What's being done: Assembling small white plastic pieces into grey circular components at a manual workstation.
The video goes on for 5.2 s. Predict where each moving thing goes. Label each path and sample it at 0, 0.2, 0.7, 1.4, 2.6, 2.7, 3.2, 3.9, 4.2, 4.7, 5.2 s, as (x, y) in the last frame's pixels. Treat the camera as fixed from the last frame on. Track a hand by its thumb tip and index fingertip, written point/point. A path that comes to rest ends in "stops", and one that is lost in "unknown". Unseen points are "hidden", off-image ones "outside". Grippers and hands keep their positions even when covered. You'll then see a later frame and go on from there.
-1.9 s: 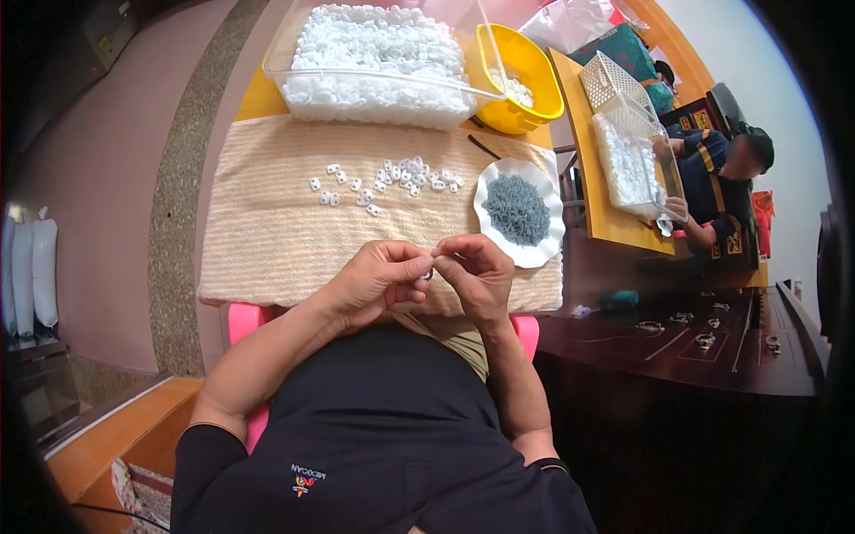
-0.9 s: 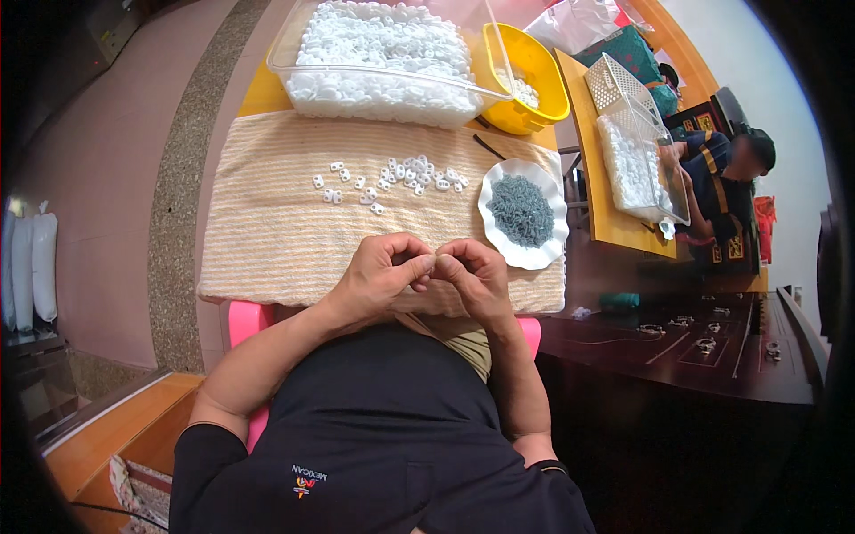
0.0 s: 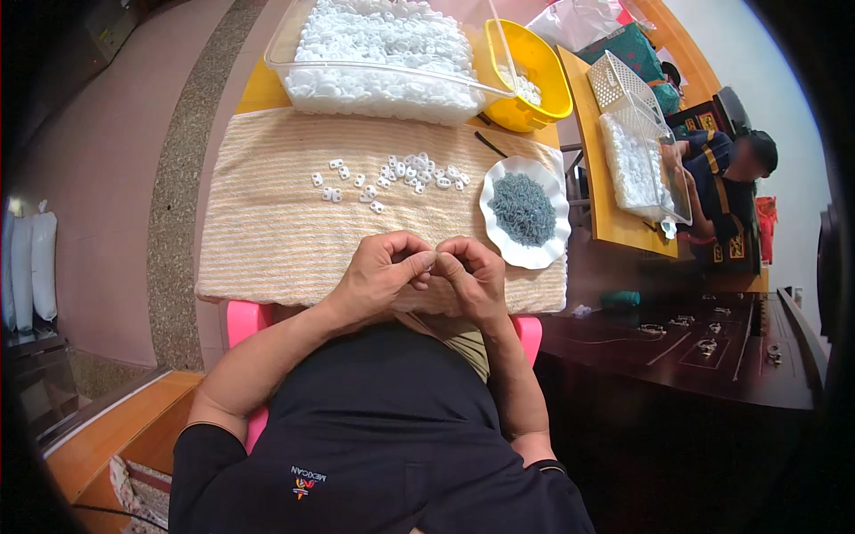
left hand: (431, 256)/(435, 259) (432, 257)/(436, 257) (431, 256)/(434, 255) (430, 254)/(434, 255) (419, 252)/(425, 243) stops

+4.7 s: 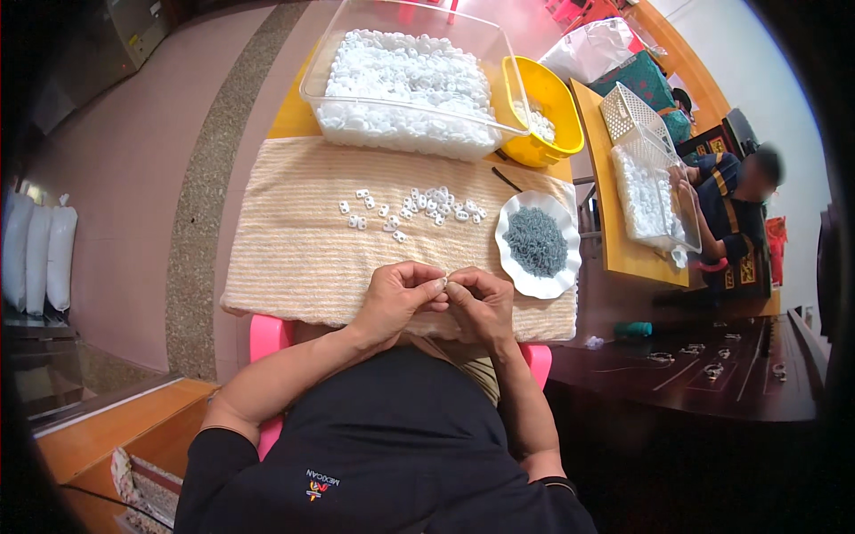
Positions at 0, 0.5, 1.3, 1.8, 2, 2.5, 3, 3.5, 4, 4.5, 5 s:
white two-hole plastic piece: (445, 280) (444, 276) (434, 263) stops
white two-hole plastic cap: (462, 215) (462, 215) (462, 215) hidden hidden hidden hidden (460, 254) (453, 264) stops
left hand: (440, 284)/(444, 276) (437, 276)/(442, 271) (427, 262)/(430, 258) stops
right hand: (451, 285)/(449, 285) (451, 281)/(447, 277) (477, 227)/(475, 217) (471, 235)/(470, 229) (463, 242)/(466, 238) (460, 245)/(461, 242) (459, 256)/(455, 244) (461, 263)/(460, 246) (452, 274)/(450, 254) stops

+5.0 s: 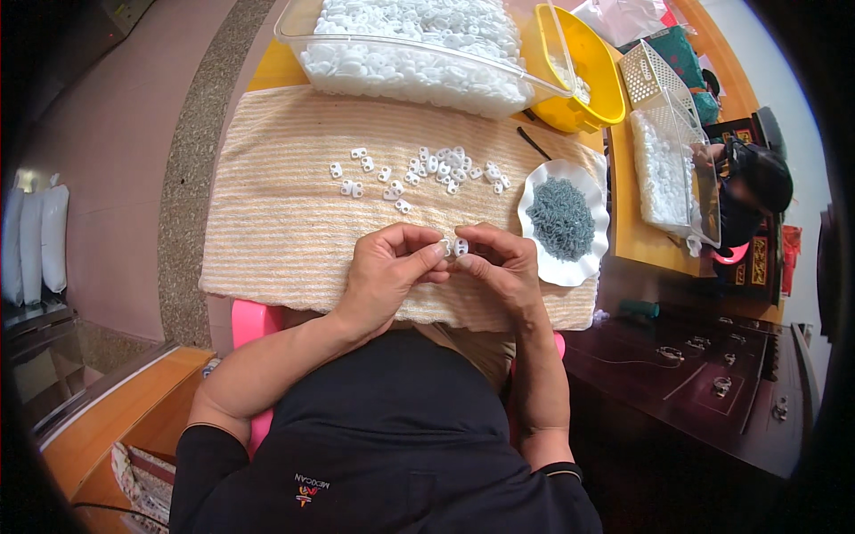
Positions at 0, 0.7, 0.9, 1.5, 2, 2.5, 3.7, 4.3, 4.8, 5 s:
white two-hole plastic piece: (445, 246) (448, 250) (450, 250) (451, 259) (455, 267) (457, 266) hidden hidden hidden hidden
white two-hole plastic cap: (461, 247) (458, 250) (457, 250) (458, 259) (459, 266) (460, 265) hidden hidden hidden hidden
left hand: (439, 246)/(440, 240) (441, 249)/(444, 243) (441, 248)/(443, 243) (443, 255)/(440, 253) (448, 264)/(445, 264) (454, 264)/(454, 264) (453, 258)/(456, 256) (454, 256)/(456, 254) unknown
right hand: (461, 262)/(457, 232) (457, 263)/(452, 236) (458, 262)/(452, 236) (460, 270)/(451, 243) (464, 280)/(454, 252) (460, 278)/(450, 254) (508, 191)/(509, 184) (498, 196)/(500, 189) (499, 194)/(496, 187) (497, 205)/(493, 196)

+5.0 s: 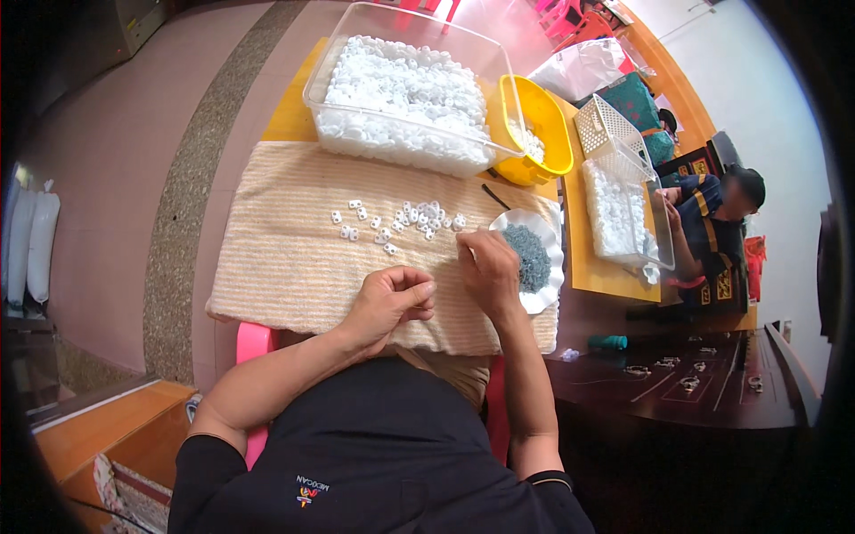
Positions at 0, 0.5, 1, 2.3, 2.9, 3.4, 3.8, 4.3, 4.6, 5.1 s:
right hand: (466, 248)/(463, 240) (439, 287)/(438, 276) (439, 295)/(445, 283) (492, 291)/(503, 280) (495, 293)/(498, 287) (498, 294)/(500, 291) (509, 294)/(511, 290) (515, 288)/(518, 286) (517, 284)/(520, 280) (519, 282)/(524, 277)

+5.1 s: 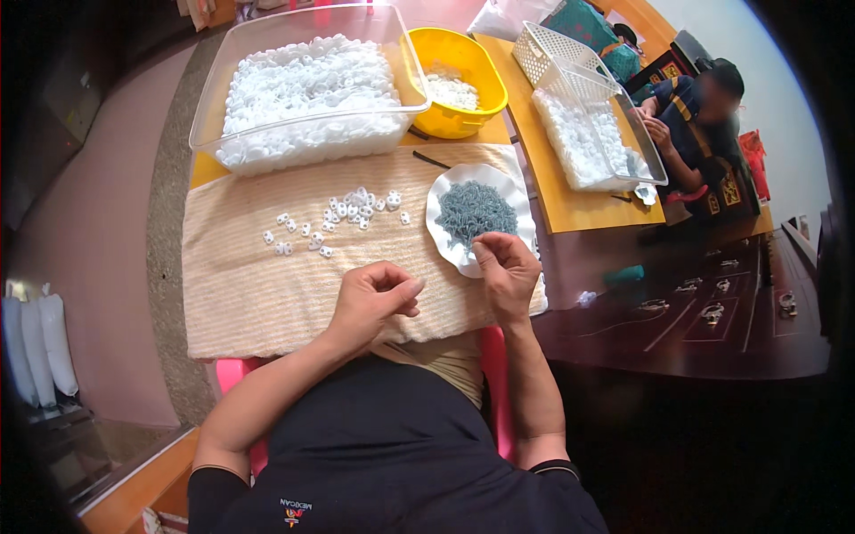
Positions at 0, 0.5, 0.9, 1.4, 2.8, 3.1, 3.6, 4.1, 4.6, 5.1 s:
white two-hole plastic piece: hidden hidden hidden hidden (410, 263) (407, 270) (401, 281) stops
tiny grey spring: (472, 244) (470, 245) (474, 248) (475, 245) hidden (423, 283) (407, 277) stops
left hand: (417, 284)/(416, 286) (466, 250)/(471, 253) (474, 255)/(473, 259) (464, 246)/(461, 248) (407, 263)/(412, 257) (397, 274)/(404, 266) (393, 283)/(403, 273) stops
right hand: (478, 246)/(483, 238) (478, 250)/(483, 239) (481, 249)/(483, 240) (485, 242)/(485, 234) (461, 302)/(452, 291) (431, 285)/(430, 278) (413, 282)/(416, 272) stops

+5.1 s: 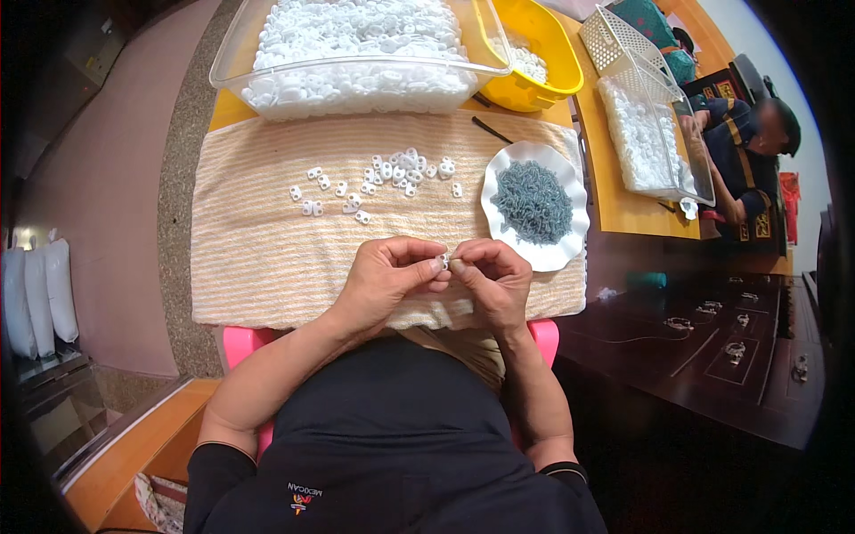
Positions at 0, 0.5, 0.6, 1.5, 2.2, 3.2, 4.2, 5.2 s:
white two-hole plastic piece: (444, 262) (443, 266) (444, 266) (445, 264) (445, 261) (433, 244) (424, 235) (424, 240)
white two-hole plastic cap: (446, 167) (446, 167) (446, 167) (446, 167) (446, 167) hidden (448, 218) (446, 236)
left hand: (436, 262)/(443, 251) (437, 267)/(443, 257) (437, 267)/(443, 257) (438, 265)/(444, 255) (440, 267)/(446, 258) (427, 247)/(431, 237) (418, 241)/(422, 229) (418, 244)/(424, 234)
right hand: (457, 266)/(465, 258) (455, 269)/(462, 264) (454, 269)/(460, 264) (457, 264)/(463, 257) (451, 264)/(456, 259) (455, 172)/(452, 158) (449, 228)/(449, 205) (445, 247)/(443, 223)

